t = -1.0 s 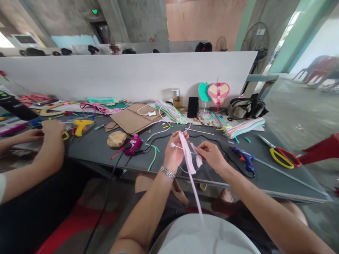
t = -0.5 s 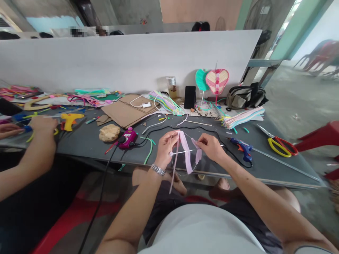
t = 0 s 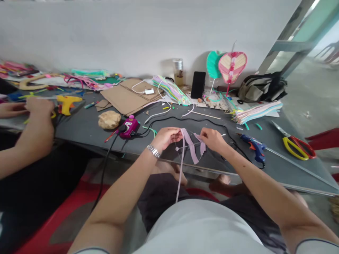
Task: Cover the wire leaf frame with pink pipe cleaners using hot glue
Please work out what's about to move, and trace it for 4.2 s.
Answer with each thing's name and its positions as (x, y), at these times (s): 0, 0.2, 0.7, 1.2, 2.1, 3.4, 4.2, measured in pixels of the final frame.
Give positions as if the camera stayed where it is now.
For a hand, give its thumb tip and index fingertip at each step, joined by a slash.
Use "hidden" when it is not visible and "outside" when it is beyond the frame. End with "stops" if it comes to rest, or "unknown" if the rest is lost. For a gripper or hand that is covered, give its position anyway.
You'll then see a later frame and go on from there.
wire leaf frame with pink strips: (191, 145) (193, 146) (195, 148) (196, 148) (198, 148) (198, 148) (201, 148)
long pink pipe cleaner: (181, 168) (183, 170) (185, 169) (189, 171) (189, 171) (192, 170) (195, 171)
blue hot glue gun: (256, 147) (256, 147) (256, 147) (256, 147) (256, 147) (249, 134) (208, 135)
left hand: (181, 131)/(181, 131) (183, 132)/(183, 131) (187, 137)/(185, 135) stops
right hand: (199, 137)/(202, 139) (197, 134)/(197, 135) (187, 132)/(187, 134) (187, 131)/(187, 133) (189, 130)/(188, 130) (237, 142)/(232, 142) (199, 141)/(202, 141)

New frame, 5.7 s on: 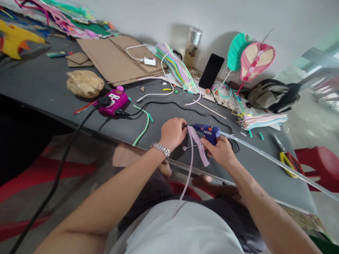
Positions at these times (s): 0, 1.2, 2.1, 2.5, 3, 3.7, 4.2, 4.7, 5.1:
blue hot glue gun: (209, 133) (205, 134) (203, 134) (203, 134) (202, 134) (202, 135) (208, 136) (209, 146) (196, 168)
right hand: (200, 138)/(206, 148) (199, 139)/(201, 143) (198, 140)/(203, 145) (197, 140)/(206, 146) (197, 140)/(201, 144) (196, 141)/(199, 144) (200, 141)/(203, 145) (201, 151)/(203, 150) (197, 173)/(194, 166)

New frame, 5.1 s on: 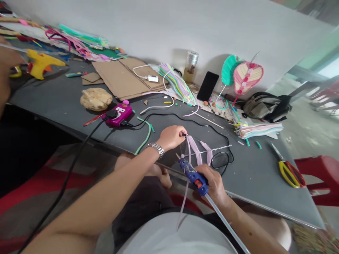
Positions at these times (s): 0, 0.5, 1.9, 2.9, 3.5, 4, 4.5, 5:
long pink pipe cleaner: (188, 180) (188, 180) (197, 184) (201, 185) (199, 178) stops
blue hot glue gun: (194, 176) (217, 167) (208, 184) (214, 184) (230, 174) (208, 130) (204, 130) (204, 131)
right hand: (196, 182)/(192, 174) (206, 175)/(202, 170) (199, 197)/(195, 187) (204, 192)/(199, 185) (217, 179)/(212, 170) (197, 137)/(200, 136) (193, 138)/(196, 136) (192, 137)/(196, 136)

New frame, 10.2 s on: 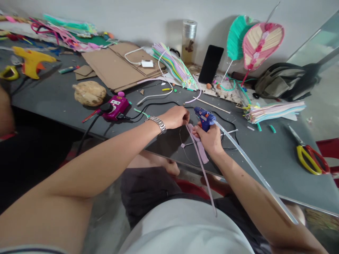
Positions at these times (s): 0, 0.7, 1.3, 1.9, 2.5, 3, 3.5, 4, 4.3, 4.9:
blue hot glue gun: (206, 118) (205, 118) (207, 117) (210, 116) (252, 119) (228, 117) (204, 118) (205, 117) stops
left hand: (185, 123)/(186, 124) (184, 118)/(187, 119) (185, 123)/(186, 124) (185, 116)/(188, 117) (177, 115)/(178, 114) (182, 125)/(183, 122) (185, 124)/(185, 125) (184, 123)/(187, 124) (185, 121)/(187, 124) (187, 122)/(187, 124)

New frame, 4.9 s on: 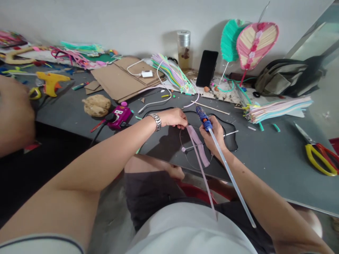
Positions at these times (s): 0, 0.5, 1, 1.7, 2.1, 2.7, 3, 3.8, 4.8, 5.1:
wire leaf frame with pink strips: (199, 147) (200, 147) (200, 147) (201, 147) (202, 147) (201, 146) (201, 146) (201, 146) (210, 150) (219, 133)
long pink pipe cleaner: (203, 173) (204, 174) (202, 174) (201, 174) (200, 172) (198, 173) (198, 173) (198, 173) (206, 197) (235, 224)
blue hot glue gun: (204, 120) (204, 120) (205, 120) (205, 120) (211, 118) (338, 139) outside (309, 146) (310, 179) (310, 179)
left hand: (185, 126)/(185, 128) (185, 127)/(186, 130) (186, 126)/(186, 128) (188, 126)/(186, 128) (189, 124)/(188, 128) (174, 146)/(171, 153) (185, 165)/(181, 172) (178, 163)/(178, 168) (204, 163)/(205, 169) (229, 137)/(224, 145)
right hand: (202, 127)/(206, 126) (203, 129)/(206, 126) (203, 128)/(206, 126) (204, 128)/(207, 126) (205, 125)/(210, 124) (286, 133)/(294, 130) (297, 153)/(306, 151) (269, 143)/(274, 139) (224, 164)/(218, 151) (211, 137)/(210, 137)

